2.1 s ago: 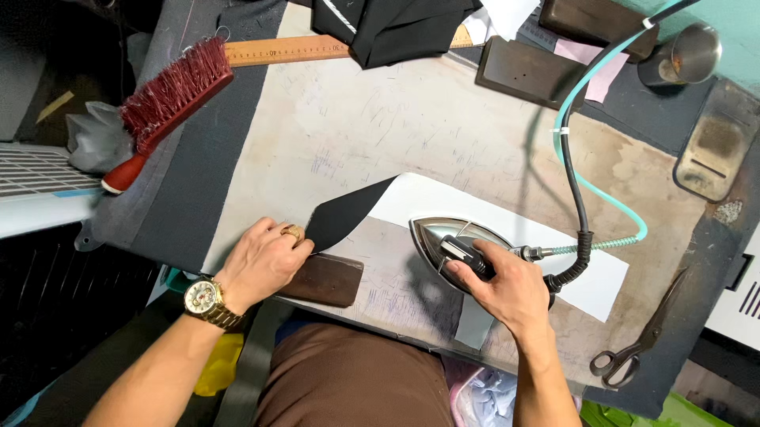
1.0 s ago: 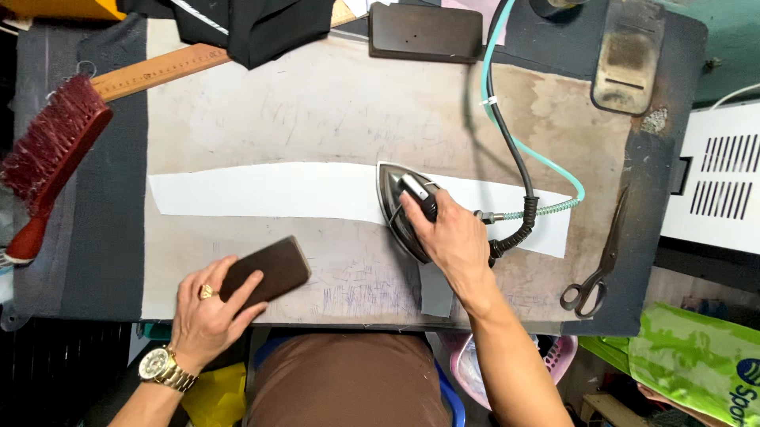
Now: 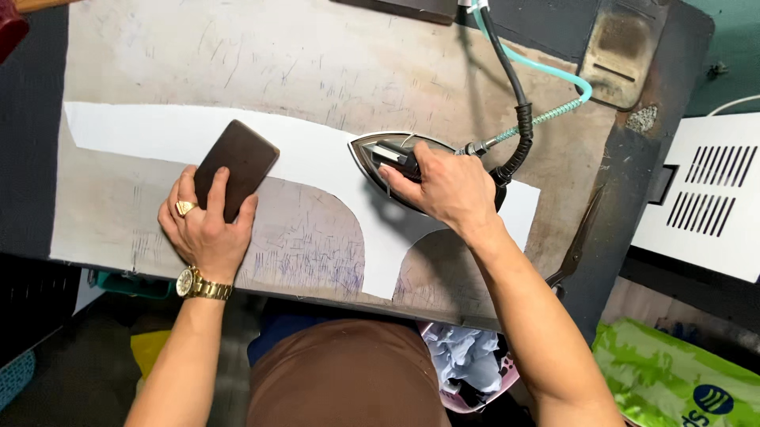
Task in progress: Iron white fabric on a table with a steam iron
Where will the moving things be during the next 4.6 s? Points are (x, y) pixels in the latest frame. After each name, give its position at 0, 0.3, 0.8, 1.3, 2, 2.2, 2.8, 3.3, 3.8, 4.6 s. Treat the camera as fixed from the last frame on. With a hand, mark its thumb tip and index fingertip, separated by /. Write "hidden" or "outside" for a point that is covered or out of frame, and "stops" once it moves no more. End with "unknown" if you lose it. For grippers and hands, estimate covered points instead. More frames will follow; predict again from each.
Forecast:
dark brown rectangular pressing block: (233, 170) (230, 171) (261, 190) (200, 108) (236, 175) (111, 129) (222, 155) (162, 129) (150, 140) (273, 175)
left hand: (257, 192)/(224, 171) (252, 185)/(220, 166) (286, 198)/(259, 174) (239, 125)/(204, 98) (268, 198)/(277, 165) (168, 161)/(170, 124) (255, 182)/(269, 149) (203, 160)/(196, 122) (195, 170)/(170, 140) (294, 189)/(274, 165)
right hand: (385, 176)/(426, 171) (385, 177)/(424, 172) (383, 179)/(428, 175) (383, 176)/(428, 174) (420, 103)/(422, 139) (416, 110)/(432, 128) (414, 113)/(437, 126) (411, 111)/(436, 123) (416, 108)/(436, 124) (415, 109)/(421, 131)

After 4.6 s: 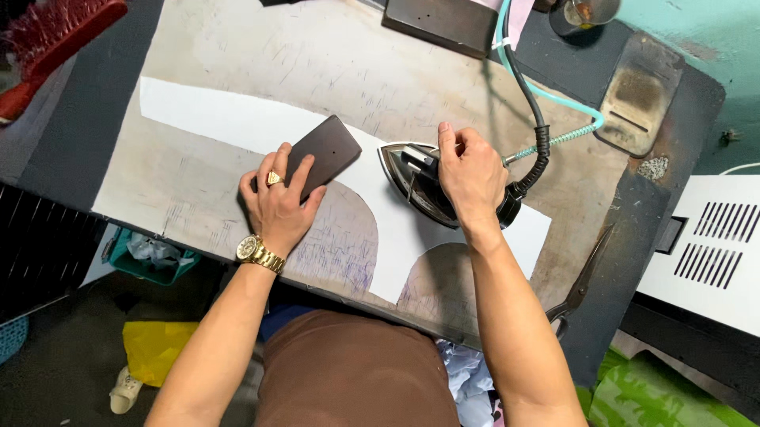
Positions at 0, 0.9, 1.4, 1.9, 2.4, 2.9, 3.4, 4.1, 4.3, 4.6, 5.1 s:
steam iron with black handle: (435, 181) (435, 181) (435, 181) (435, 181) (435, 181) (435, 181) (435, 181) (454, 177) (519, 190) (517, 209) (421, 201)
dark brown rectangular pressing block: (315, 160) (314, 162) (313, 162) (314, 162) (314, 163) (309, 167) (315, 172) (348, 182) (429, 202) (419, 163) (255, 151)
left hand: (323, 185)/(311, 160) (323, 185)/(306, 167) (324, 184)/(306, 167) (324, 185)/(306, 168) (324, 185)/(304, 169) (317, 187)/(302, 169) (318, 196)/(308, 171) (336, 204)/(347, 180) (415, 222)/(437, 201) (408, 184)/(422, 160) (256, 174)/(243, 150)
right hand: (444, 125)/(447, 148) (443, 131)/(444, 153) (442, 133)/(445, 153) (444, 132)/(446, 153) (441, 133)/(445, 153) (443, 131)/(450, 159) (445, 127)/(450, 143) (442, 163)/(462, 168) (514, 164)/(524, 180) (520, 186)/(529, 207) (384, 211)/(426, 210)

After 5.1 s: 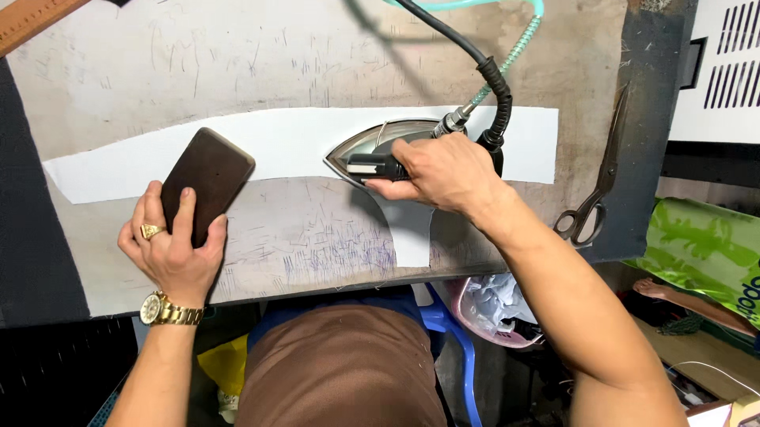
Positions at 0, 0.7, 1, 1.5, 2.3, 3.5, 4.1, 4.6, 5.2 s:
steam iron with black handle: (406, 155) (417, 179) (416, 182) (410, 190) stops
dark brown rectangular pressing block: (203, 185) (199, 189) (196, 191) (190, 193) (189, 196) stops
left hand: (219, 208)/(190, 191) (214, 212)/(186, 196) (208, 215)/(183, 201) (203, 221)/(177, 203) stops
right hand: (372, 189)/(417, 165) (388, 210)/(434, 189) (384, 209)/(423, 185) (372, 204)/(420, 192) (370, 200)/(425, 186) stops

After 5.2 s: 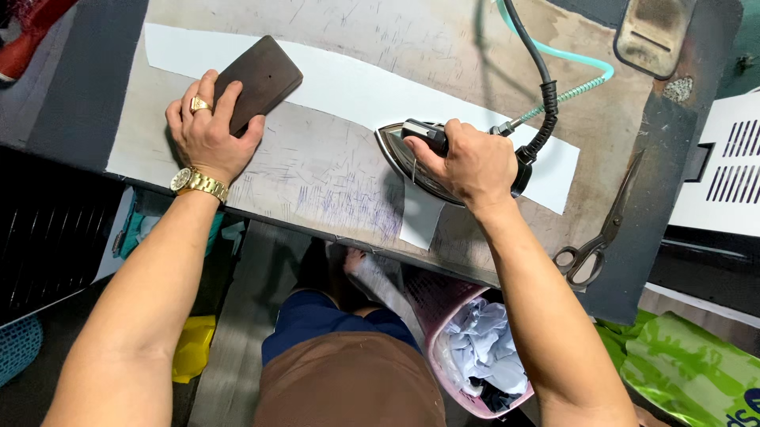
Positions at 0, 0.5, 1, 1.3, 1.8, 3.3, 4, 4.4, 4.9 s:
steam iron with black handle: (445, 159) (445, 158) (446, 158) (450, 154) (458, 136) (452, 149) (452, 161) (451, 173) (444, 204)
dark brown rectangular pressing block: (252, 87) (251, 85) (251, 84) (254, 82) (342, 87) (297, 101) stops
left hand: (256, 114)/(240, 86) (256, 114)/(240, 85) (255, 113)/(240, 86) (265, 111)/(242, 86) (334, 105)/(341, 82) (285, 129)/(284, 109) stops
right hand: (409, 142)/(459, 149) (409, 142)/(459, 148) (408, 142)/(461, 149) (411, 140)/(454, 145) (417, 137)/(460, 140) (411, 160)/(442, 161) (411, 164)/(447, 166) (428, 149)/(458, 169) (448, 158)/(456, 195)

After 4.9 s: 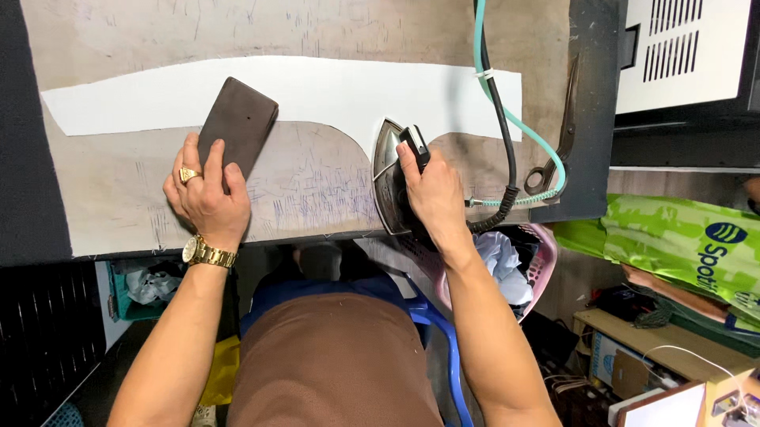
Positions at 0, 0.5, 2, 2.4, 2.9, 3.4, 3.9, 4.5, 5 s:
dark brown rectangular pressing block: (235, 133) (234, 130) (390, 88) (397, 91) (77, 105) (41, 105) (227, 84) (268, 110) (333, 94)
left hand: (231, 164)/(223, 144) (230, 162)/(223, 143) (374, 109)/(395, 88) (395, 108)/(402, 93) (82, 134)/(71, 109) (83, 146)/(37, 110) (232, 127)/(220, 82) (268, 151)/(259, 112) (332, 132)/(328, 95)
right hand: (400, 142)/(419, 170) (386, 155)/(409, 179) (391, 152)/(408, 182) (392, 152)/(408, 180) (392, 157)/(405, 185) (388, 154)/(405, 186) (389, 154)/(411, 176) stops

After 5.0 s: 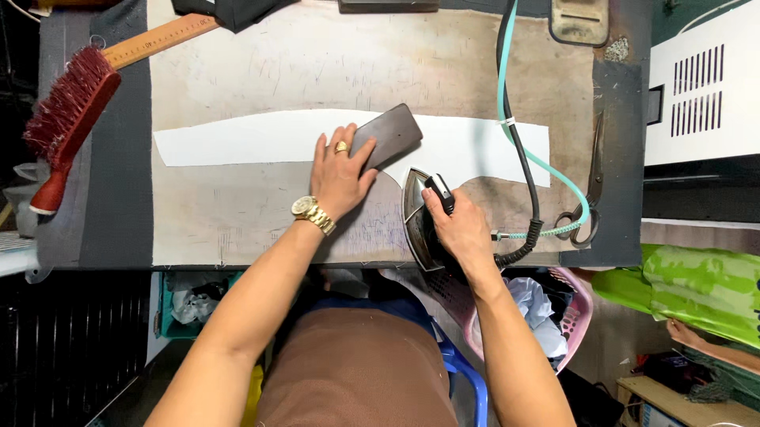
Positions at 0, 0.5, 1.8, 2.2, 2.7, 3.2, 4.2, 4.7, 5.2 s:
steam iron with black handle: (436, 221) (436, 221) (525, 270) (503, 176) (454, 149) (480, 143) (484, 144) (484, 141) (482, 148)
dark brown rectangular pressing block: (379, 140) (291, 118) (429, 246) (376, 134) (308, 163) (308, 162) (426, 249) (361, 145) (295, 127)
left hand: (375, 172)/(374, 141) (297, 155)/(283, 123) (439, 246)/(451, 248) (368, 167)/(364, 121) (332, 185)/(295, 175) (332, 185)/(298, 173) (425, 275)/(429, 251) (370, 179)/(357, 152) (315, 159)/(291, 132)
right hand: (426, 187)/(442, 209) (426, 191)/(440, 215) (532, 248)/(538, 270) (495, 163)/(507, 168) (443, 122)/(460, 123) (484, 97)/(496, 105) (488, 94)/(501, 111) stops

